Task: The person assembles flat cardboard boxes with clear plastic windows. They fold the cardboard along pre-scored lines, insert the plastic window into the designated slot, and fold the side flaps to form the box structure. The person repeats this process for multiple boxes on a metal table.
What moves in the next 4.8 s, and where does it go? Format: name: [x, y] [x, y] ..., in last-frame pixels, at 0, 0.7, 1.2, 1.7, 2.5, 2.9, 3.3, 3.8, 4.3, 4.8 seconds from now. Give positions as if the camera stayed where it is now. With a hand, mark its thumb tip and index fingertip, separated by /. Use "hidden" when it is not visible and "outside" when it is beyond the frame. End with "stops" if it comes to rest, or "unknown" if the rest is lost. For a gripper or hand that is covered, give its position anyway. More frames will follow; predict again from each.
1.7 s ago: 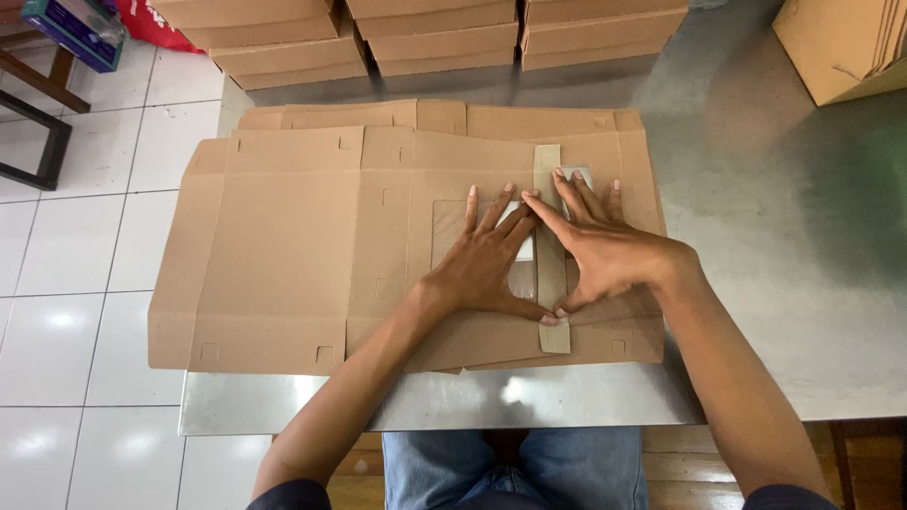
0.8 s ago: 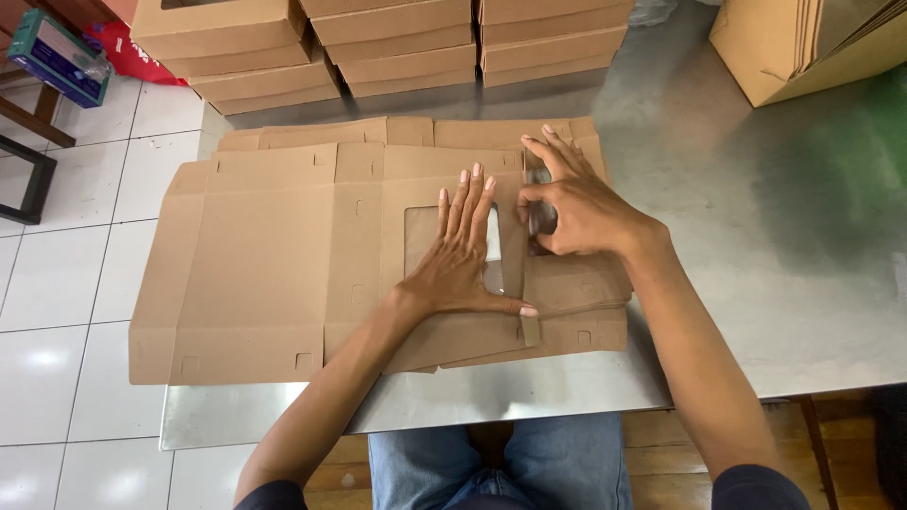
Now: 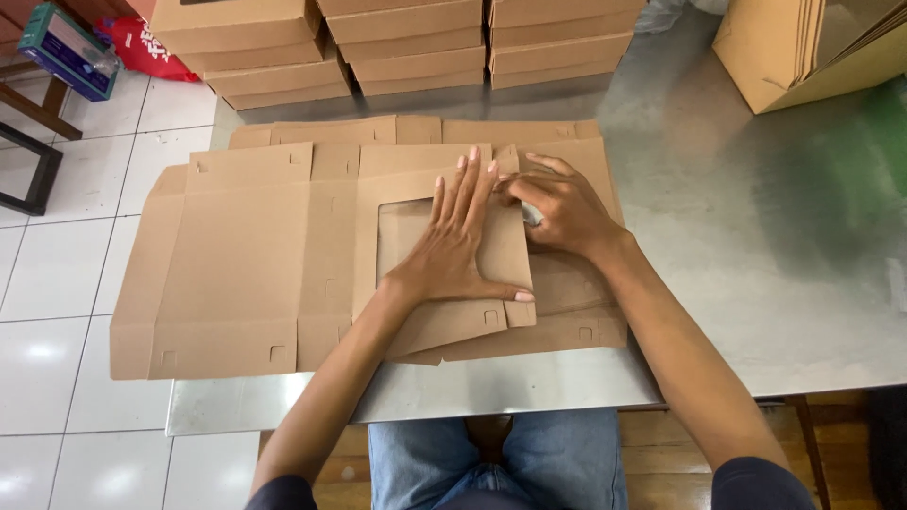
flat cardboard box blank with clear window: [323, 258] [317, 247] [302, 156] [342, 185] [347, 228] [344, 229] [336, 230] stops
left hand: [531, 310]/[495, 163] [367, 289]/[401, 256] unknown
right hand: [517, 218]/[509, 200] [507, 205]/[503, 190] [530, 188]/[545, 204] [547, 171]/[546, 185] [519, 217]/[533, 191] [523, 219]/[533, 173] [524, 257]/[519, 172] [519, 284]/[512, 179] stops

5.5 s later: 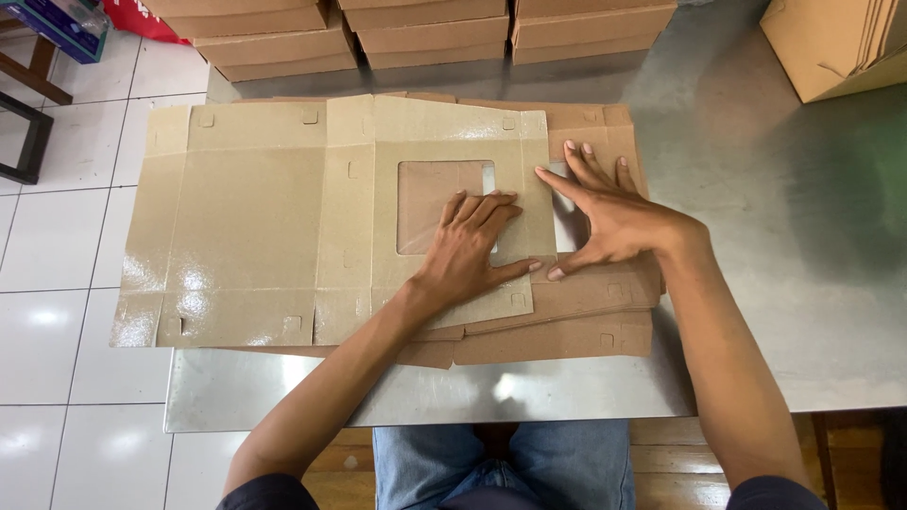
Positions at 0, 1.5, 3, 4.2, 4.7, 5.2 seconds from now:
flat cardboard box blank with clear window: [342, 221] [335, 223] [333, 231] [329, 236] stops
left hand: [538, 266]/[520, 213] [534, 295]/[539, 249] [531, 340]/[539, 239] stops
right hand: [544, 291]/[538, 169] [553, 211]/[553, 156] [527, 199]/[551, 140] [535, 196]/[554, 140] [528, 199]/[550, 140] [556, 202]/[560, 149]

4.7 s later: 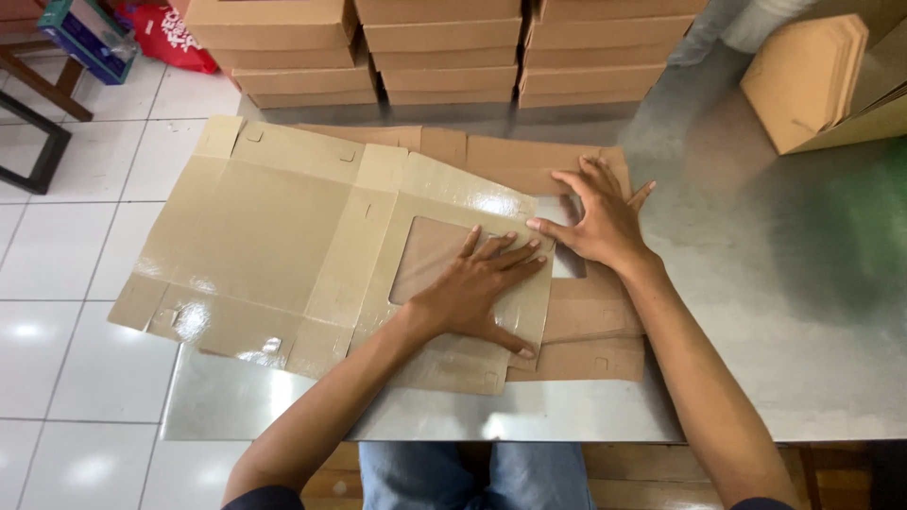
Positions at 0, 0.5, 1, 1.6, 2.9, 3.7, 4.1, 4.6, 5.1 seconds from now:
flat cardboard box blank with clear window: [340, 252] [344, 252] [342, 250] [347, 246] [364, 242] stops
left hand: [531, 359]/[543, 262] [530, 356]/[545, 261] [531, 356]/[544, 262] [531, 356]/[542, 260] [521, 347]/[562, 350] [533, 320]/[522, 224] [538, 336]/[522, 222] [534, 337]/[521, 224] [532, 336]/[509, 204]
right hand: [531, 223]/[552, 171] [557, 228]/[561, 179] [535, 223]/[555, 171] [544, 223]/[555, 178] [584, 206]/[558, 174] [553, 217]/[548, 180] [540, 236]/[557, 230] [519, 234]/[551, 256] [513, 255]/[522, 257]

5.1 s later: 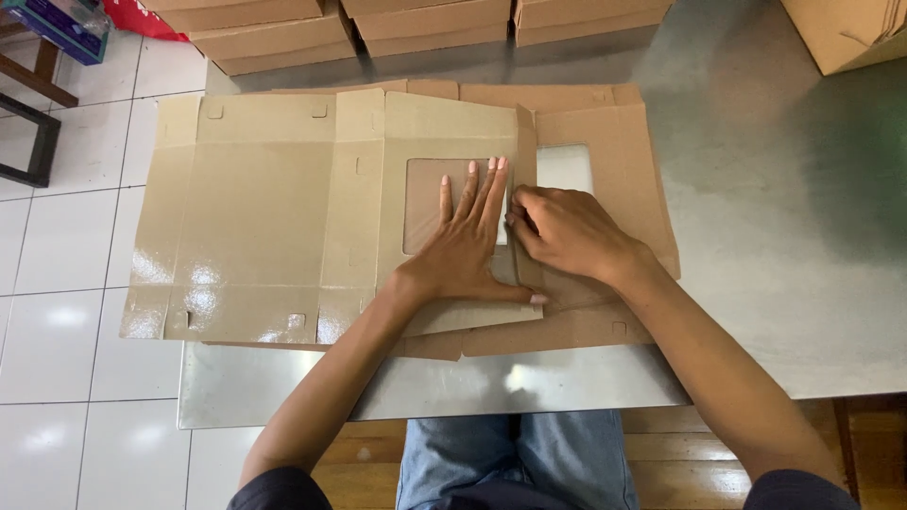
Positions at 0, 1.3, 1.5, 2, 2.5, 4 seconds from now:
left hand: [540, 307]/[507, 163] [531, 277]/[516, 189] [531, 277]/[515, 191] [532, 280]/[516, 188] [529, 276]/[517, 185] [529, 276]/[528, 162]
right hand: [515, 220]/[526, 222] [529, 163]/[519, 115] [527, 165]/[520, 112] [521, 166]/[524, 105] [523, 140]/[512, 119] [533, 140]/[529, 103]

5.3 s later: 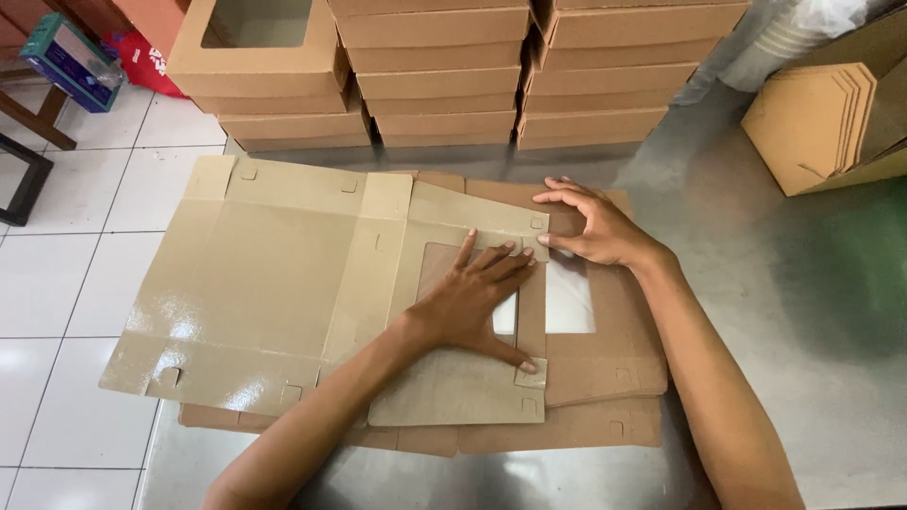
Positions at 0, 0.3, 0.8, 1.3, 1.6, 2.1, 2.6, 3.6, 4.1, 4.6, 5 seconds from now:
flat cardboard box blank with clear window: [349, 290] [350, 292] [353, 291] [352, 292] [352, 293] [330, 284] [329, 284] [328, 286] stops
left hand: [533, 377]/[535, 271] [534, 378]/[536, 271] [534, 379]/[535, 271] [534, 378]/[537, 271] [531, 375]/[533, 268] [511, 321]/[499, 230] [509, 321]/[499, 230] [513, 322]/[499, 231] [512, 322]/[499, 231] [513, 323]/[499, 231] [513, 320]/[489, 222]
right hand: [541, 246]/[536, 203] [526, 246]/[531, 200] [541, 244]/[534, 203] [535, 245]/[534, 202] [530, 244]/[531, 205] [517, 336]/[514, 231] [501, 343]/[511, 234] [512, 346]/[512, 239] [504, 345]/[512, 239] [508, 344]/[512, 241] [518, 337]/[522, 294]

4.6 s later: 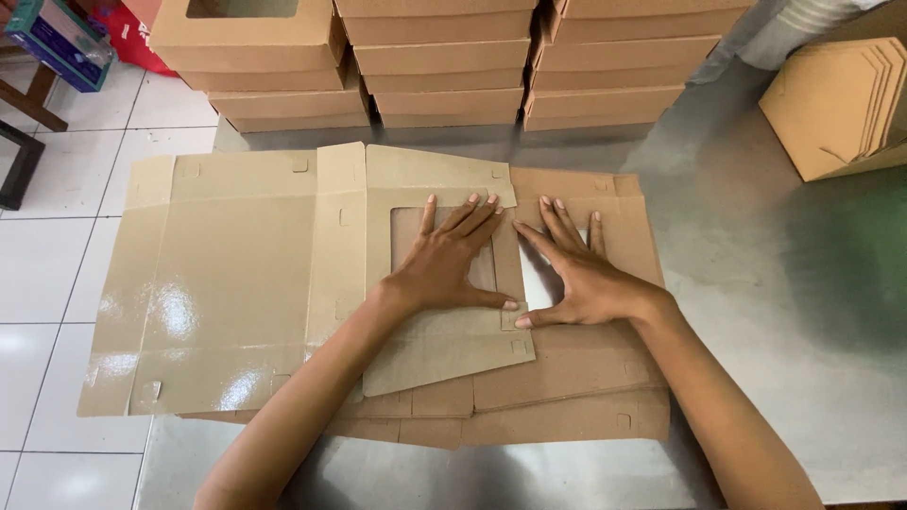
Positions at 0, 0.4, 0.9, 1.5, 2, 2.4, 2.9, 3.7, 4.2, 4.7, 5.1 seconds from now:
flat cardboard box blank with clear window: [320, 272] [319, 273] [325, 282] [335, 279] [351, 275] [357, 273] [369, 273] [376, 274] [380, 272] [392, 284] [394, 286]
left hand: [518, 312]/[503, 216] [518, 308]/[494, 206] [522, 330]/[497, 269] [550, 386]/[539, 332] [560, 390]/[558, 328] [557, 395]/[572, 349] [560, 384]/[566, 375] [563, 402]/[556, 376] [567, 382]/[560, 373] [603, 364]/[606, 358] [612, 356]/[613, 352]
right hand: [512, 333]/[516, 226] [523, 326]/[527, 282] [526, 355]/[542, 344] [537, 254]/[538, 248] [547, 220]/[552, 223] [566, 209]/[571, 200] [593, 218]/[584, 184] [585, 241]/[576, 228] [582, 239]/[576, 229] [593, 199]/[588, 189] [607, 189]/[602, 191]

